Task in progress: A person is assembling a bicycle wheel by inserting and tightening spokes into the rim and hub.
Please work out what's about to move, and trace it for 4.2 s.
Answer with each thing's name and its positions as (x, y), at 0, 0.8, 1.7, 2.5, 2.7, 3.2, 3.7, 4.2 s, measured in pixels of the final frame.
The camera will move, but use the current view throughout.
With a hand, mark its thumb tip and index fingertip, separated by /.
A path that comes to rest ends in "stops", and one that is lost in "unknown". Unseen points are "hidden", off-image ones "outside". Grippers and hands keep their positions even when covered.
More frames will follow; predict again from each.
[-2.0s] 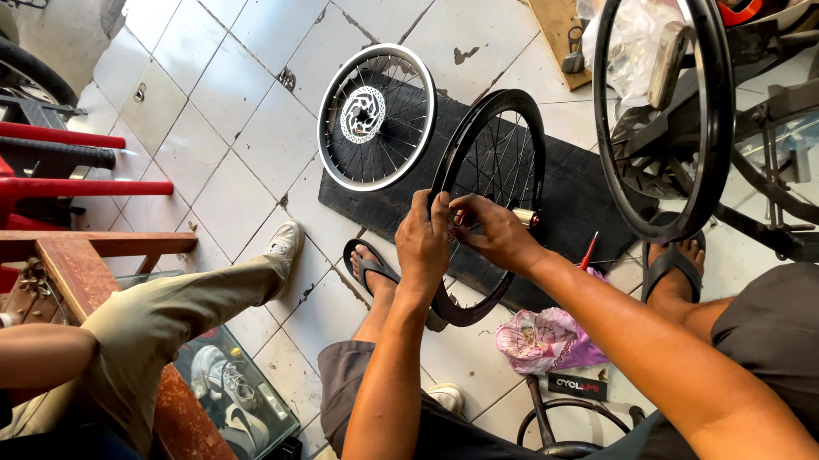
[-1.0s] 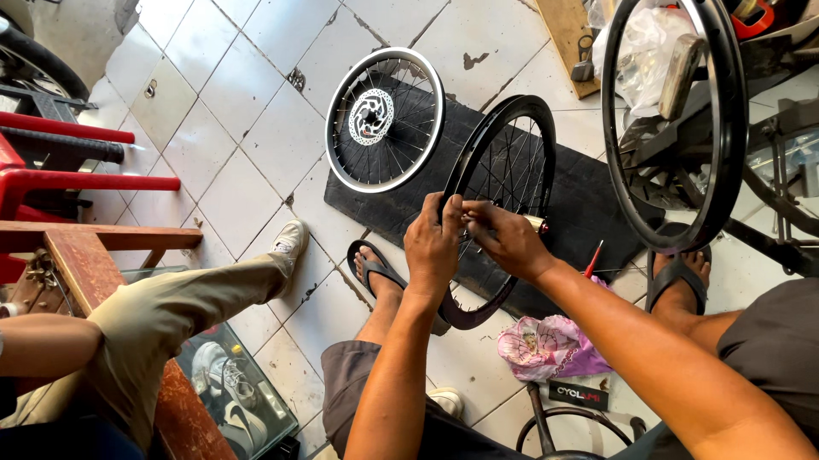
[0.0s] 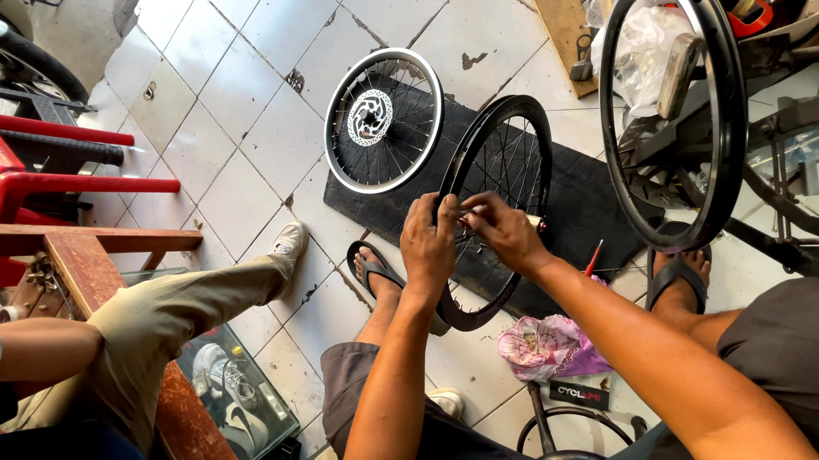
black spoked bicycle wheel: (494, 212) (499, 213) (499, 210) (498, 217) (525, 222) (573, 233) (570, 229) (567, 229)
small red and silver spoke tool: (468, 217) hidden (470, 219) (519, 159) (514, 147) (536, 156) (547, 145) (548, 138)
left hand: (449, 196)/(445, 199) (461, 203)/(455, 203) (457, 198)/(455, 200) (455, 186)/(476, 198) (497, 200)/(510, 195) (578, 229)/(575, 230) (590, 223)/(585, 227) (585, 222)/(582, 221)
right hand: (469, 221)/(460, 205) (453, 232)/(464, 231) (463, 215)/(459, 210) (522, 167)/(508, 158) (520, 152)/(517, 141) (542, 161)/(537, 152) (553, 154)/(550, 147) (552, 148)/(552, 142)

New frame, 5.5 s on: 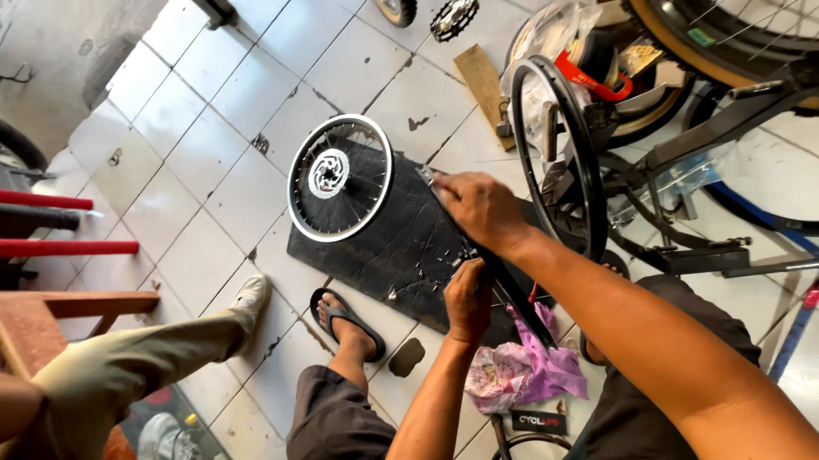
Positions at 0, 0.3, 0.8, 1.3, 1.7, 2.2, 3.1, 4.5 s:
black spoked bicycle wheel: (486, 256) (476, 251) (472, 249) (470, 250) (477, 249) (478, 251) (479, 251) (476, 263)
small red and silver spoke tool: (438, 184) (436, 199) (451, 192) (449, 197) (452, 199) (453, 205) (460, 202) (456, 195)
left hand: (490, 266)/(493, 267) (493, 254)/(488, 251) (501, 247)/(497, 246) (494, 253)/(496, 248) (499, 254)/(501, 252) (506, 256)/(504, 264) (508, 254)/(505, 260) (455, 234)/(451, 220)
right hand: (439, 193)/(435, 183) (440, 204)/(430, 194) (455, 196)/(441, 183) (453, 200)/(439, 185) (455, 202)/(440, 186) (456, 205)/(439, 190) (463, 203)/(448, 186) (454, 208)/(449, 200)

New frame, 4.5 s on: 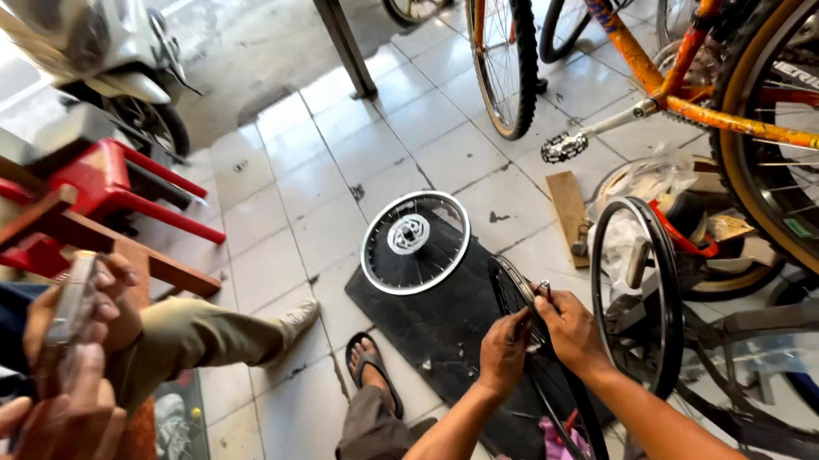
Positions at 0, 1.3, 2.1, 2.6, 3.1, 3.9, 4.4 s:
black spoked bicycle wheel: (544, 358) (528, 352) (536, 350) stops
small red and silver spoke tool: (544, 289) (544, 310) (546, 300) (566, 297) (560, 301) (554, 307) (578, 304)
left hand: (529, 324)/(529, 310) (526, 326)/(521, 323) (537, 336)/(540, 328) (552, 330)/(550, 325) (552, 333)/(545, 327) (554, 338)/(543, 341) (561, 366)/(574, 347)
right hand: (540, 299)/(534, 291) (535, 314)/(530, 307) (546, 305)/(541, 303) (559, 306)/(558, 303) (551, 309)/(549, 299) (546, 313)/(543, 308) (568, 309)/(565, 305)

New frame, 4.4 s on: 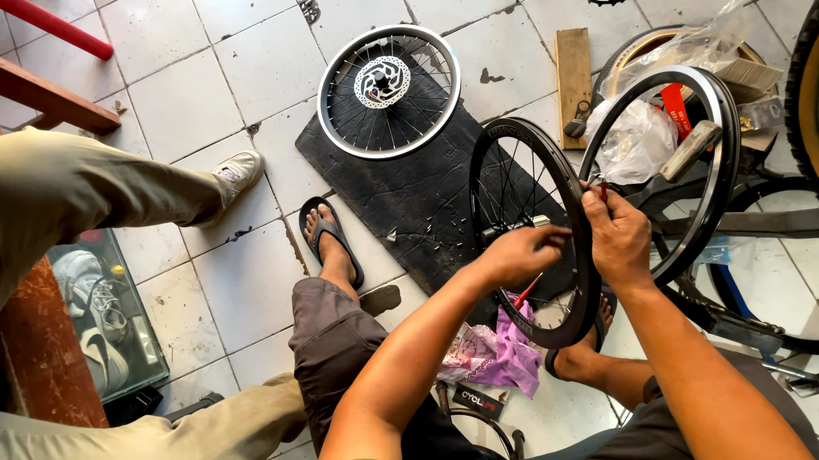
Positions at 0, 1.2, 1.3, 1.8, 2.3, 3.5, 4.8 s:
black spoked bicycle wheel: (535, 233) (525, 231) (523, 229) (524, 231) (527, 230) (518, 231) (521, 212)
small red and silver spoke tool: (600, 189) (580, 200) (576, 204) (583, 200) (582, 201) (567, 212) (554, 206)
left hand: (560, 253)/(571, 234) (541, 202)/(538, 203) (540, 203)/(534, 203) (542, 205)/(545, 202) (541, 203)/(536, 201) (520, 188)/(515, 185) (524, 214)/(532, 208)
right hand: (589, 194)/(582, 189) (569, 212)/(558, 196) (564, 213)/(554, 197) (571, 211)/(560, 196) (568, 210)/(558, 195) (558, 222)/(547, 206) (556, 198)/(544, 193)

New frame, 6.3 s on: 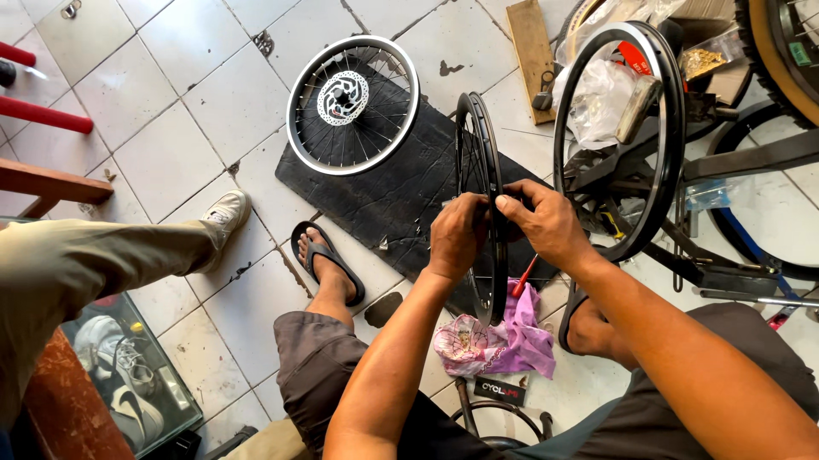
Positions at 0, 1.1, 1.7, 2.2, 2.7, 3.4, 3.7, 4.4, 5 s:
black spoked bicycle wheel: (481, 210) (483, 214) (491, 211) (489, 211) (490, 213) (498, 212) (499, 214) (481, 221) (487, 214)
left hand: (491, 211)/(488, 203) (505, 215)/(493, 220) (488, 219)/(495, 210) (481, 224)/(477, 223) (482, 222)/(476, 224) (500, 235)/(497, 238) (483, 207)/(483, 198) (468, 207)/(474, 205) (472, 202)/(472, 203)
right hand: (498, 197)/(498, 196) (508, 205)/(508, 200) (505, 200)/(506, 197) (505, 207)/(505, 202) (501, 209)/(502, 205) (509, 201)/(510, 195) (506, 207)/(506, 208) (486, 223)/(488, 228) (495, 221)/(495, 223)

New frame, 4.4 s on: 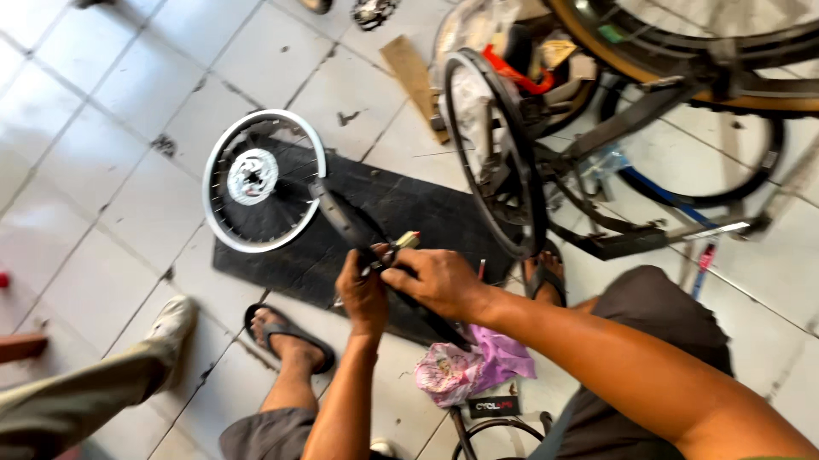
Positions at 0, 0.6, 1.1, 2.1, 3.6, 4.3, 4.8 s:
black spoked bicycle wheel: (388, 266) (395, 256) (409, 252) (403, 258) (395, 258) (393, 262) (405, 256)
left hand: (376, 255)/(381, 251) (382, 246)/(382, 247) (391, 248)/(390, 233) (388, 245)/(390, 246) (391, 248)/(391, 241) (391, 242)/(390, 247) (405, 260)/(405, 251)
right hand: (384, 272)/(394, 272) (395, 264)/(402, 263) (400, 257)/(415, 261) (399, 260)/(409, 262) (382, 274)/(395, 272) (387, 270)/(407, 273) (402, 259)/(422, 262)

